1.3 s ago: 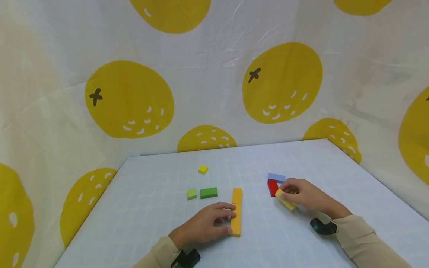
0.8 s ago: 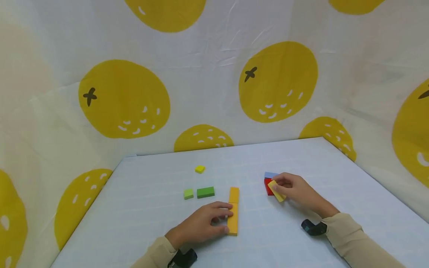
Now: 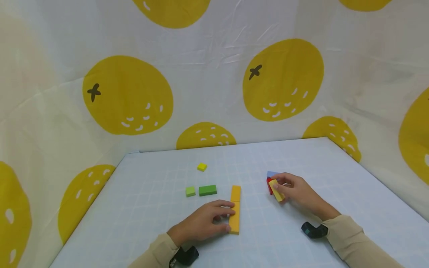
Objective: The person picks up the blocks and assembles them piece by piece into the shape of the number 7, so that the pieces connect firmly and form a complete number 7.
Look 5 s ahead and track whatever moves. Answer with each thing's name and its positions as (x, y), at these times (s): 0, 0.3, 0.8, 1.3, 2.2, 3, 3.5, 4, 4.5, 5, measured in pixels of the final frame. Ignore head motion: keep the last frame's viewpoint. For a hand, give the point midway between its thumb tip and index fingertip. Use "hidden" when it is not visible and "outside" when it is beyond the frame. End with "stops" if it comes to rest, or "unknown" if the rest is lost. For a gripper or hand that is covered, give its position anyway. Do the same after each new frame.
pale yellow rectangular block: (277, 190) (276, 191) (276, 190) (278, 189) (278, 188) (270, 183) (260, 178) (253, 176) (248, 176) (246, 175)
left hand: (234, 224) (234, 225) (234, 224) (234, 225) (234, 225) (233, 225) (233, 224) (234, 224) (233, 224) (229, 215)
right hand: (273, 184) (272, 185) (272, 184) (273, 183) (275, 181) (267, 177) (257, 172) (250, 171) (248, 172) (246, 172)

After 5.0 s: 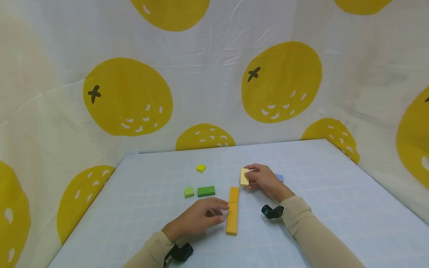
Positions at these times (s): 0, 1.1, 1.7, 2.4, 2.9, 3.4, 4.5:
pale yellow rectangular block: (245, 176) (238, 177) stops
left hand: (227, 216) (208, 187) (207, 190) (207, 191) stops
right hand: (244, 173) (238, 173) (236, 174) (235, 175) stops

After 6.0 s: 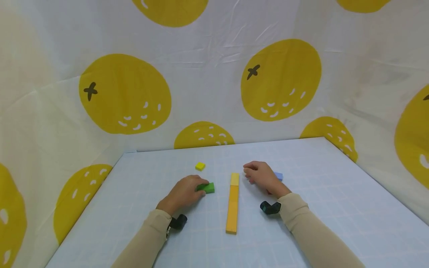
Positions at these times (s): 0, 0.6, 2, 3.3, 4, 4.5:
dark green rectangular block: (206, 188) (206, 186) (209, 179) (220, 167) (224, 163) (225, 161)
left hand: (206, 190) (206, 187) (211, 182) (221, 166) (229, 160) (227, 157)
right hand: (244, 169) (252, 166) (280, 167) (275, 175) stops

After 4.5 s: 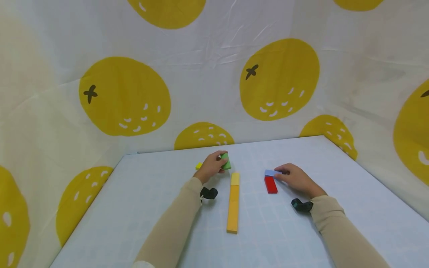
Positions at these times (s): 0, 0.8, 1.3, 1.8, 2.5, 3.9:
dark green rectangular block: (225, 161) (228, 163) (230, 164) (233, 164) (234, 165) (236, 167)
left hand: (227, 157) (228, 160) (230, 160) (231, 162) (233, 162) (234, 164)

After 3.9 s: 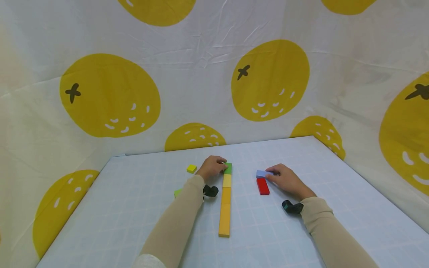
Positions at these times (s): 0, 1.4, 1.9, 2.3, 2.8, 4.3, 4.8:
light blue rectangular block: (265, 174) (265, 174) (265, 174) (265, 174) (265, 174) (264, 171) (256, 165)
left hand: (226, 166) (223, 167) (214, 172) (202, 174) (183, 175) (176, 190) (179, 193)
right hand: (267, 175) (267, 175) (267, 175) (267, 175) (266, 175) (264, 171) (258, 166)

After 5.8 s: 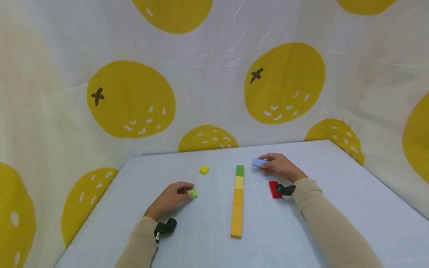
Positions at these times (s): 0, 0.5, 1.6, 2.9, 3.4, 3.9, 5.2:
light blue rectangular block: (260, 163) (254, 159) (246, 158) (243, 160) (239, 161) (237, 161) (235, 162)
right hand: (260, 163) (255, 158) (245, 158) (245, 158) (241, 159) stops

